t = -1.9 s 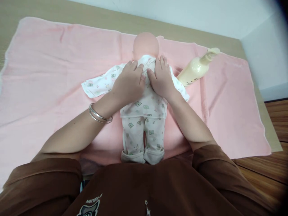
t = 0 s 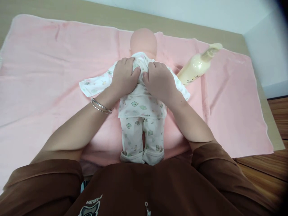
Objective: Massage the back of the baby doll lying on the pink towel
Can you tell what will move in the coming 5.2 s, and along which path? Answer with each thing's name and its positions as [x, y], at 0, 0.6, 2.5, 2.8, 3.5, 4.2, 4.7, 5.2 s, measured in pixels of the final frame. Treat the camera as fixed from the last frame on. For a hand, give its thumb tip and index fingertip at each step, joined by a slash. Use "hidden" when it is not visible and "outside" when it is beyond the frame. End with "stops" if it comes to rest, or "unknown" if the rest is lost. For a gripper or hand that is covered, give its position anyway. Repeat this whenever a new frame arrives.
left hand: [140, 64]/[138, 60] [142, 67]/[137, 64] [146, 73]/[145, 73] [143, 66]/[140, 71] [141, 68]/[137, 64] [136, 70]/[139, 70] [139, 62]/[138, 71] [144, 69]/[139, 76]
right hand: [144, 71]/[148, 72] [145, 66]/[150, 68] [151, 68]/[149, 72] unknown

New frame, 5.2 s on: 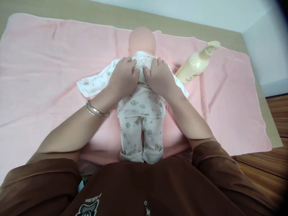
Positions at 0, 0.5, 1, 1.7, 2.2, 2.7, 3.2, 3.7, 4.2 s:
left hand: [142, 67]/[138, 75] [142, 70]/[143, 64] [138, 64]/[138, 68] [140, 66]/[138, 70] [141, 66]/[138, 64] [136, 67]/[133, 64] [135, 67]/[134, 63] [136, 66]/[135, 62] [134, 68]/[137, 63]
right hand: [145, 67]/[151, 62] [148, 64]/[148, 68] [142, 74]/[143, 66] [143, 71]/[148, 67] [144, 65]/[149, 67] [144, 65]/[150, 65] [148, 66]/[147, 52] [142, 71]/[144, 55] [145, 69]/[142, 54]

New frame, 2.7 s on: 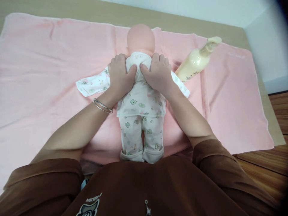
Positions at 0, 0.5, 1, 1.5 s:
right hand: [143, 64]/[149, 64] [147, 65]/[146, 50] [141, 69]/[143, 53] [144, 68]/[140, 52]

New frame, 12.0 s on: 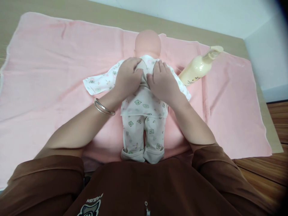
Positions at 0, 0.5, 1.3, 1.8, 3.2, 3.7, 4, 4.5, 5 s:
left hand: [144, 68]/[146, 64] [151, 77]/[149, 64] [148, 73]/[146, 67] [152, 77]/[144, 62] [140, 71]/[139, 67] [145, 72]/[144, 73] unknown
right hand: [148, 74]/[151, 64] [155, 64]/[155, 65] [152, 69]/[157, 60] [153, 64]/[153, 67] [149, 66]/[154, 68] [149, 66]/[154, 67] [148, 71]/[151, 74] [149, 65]/[152, 71] [150, 67]/[152, 75]

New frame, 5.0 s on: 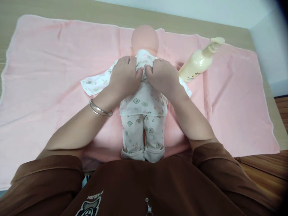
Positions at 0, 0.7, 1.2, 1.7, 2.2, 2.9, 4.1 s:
right hand: [147, 64]/[150, 72] [147, 63]/[150, 72] [146, 70]/[148, 72] [146, 63]/[152, 67] [144, 62]/[150, 69] [145, 62]/[152, 65] [145, 67]/[146, 69]

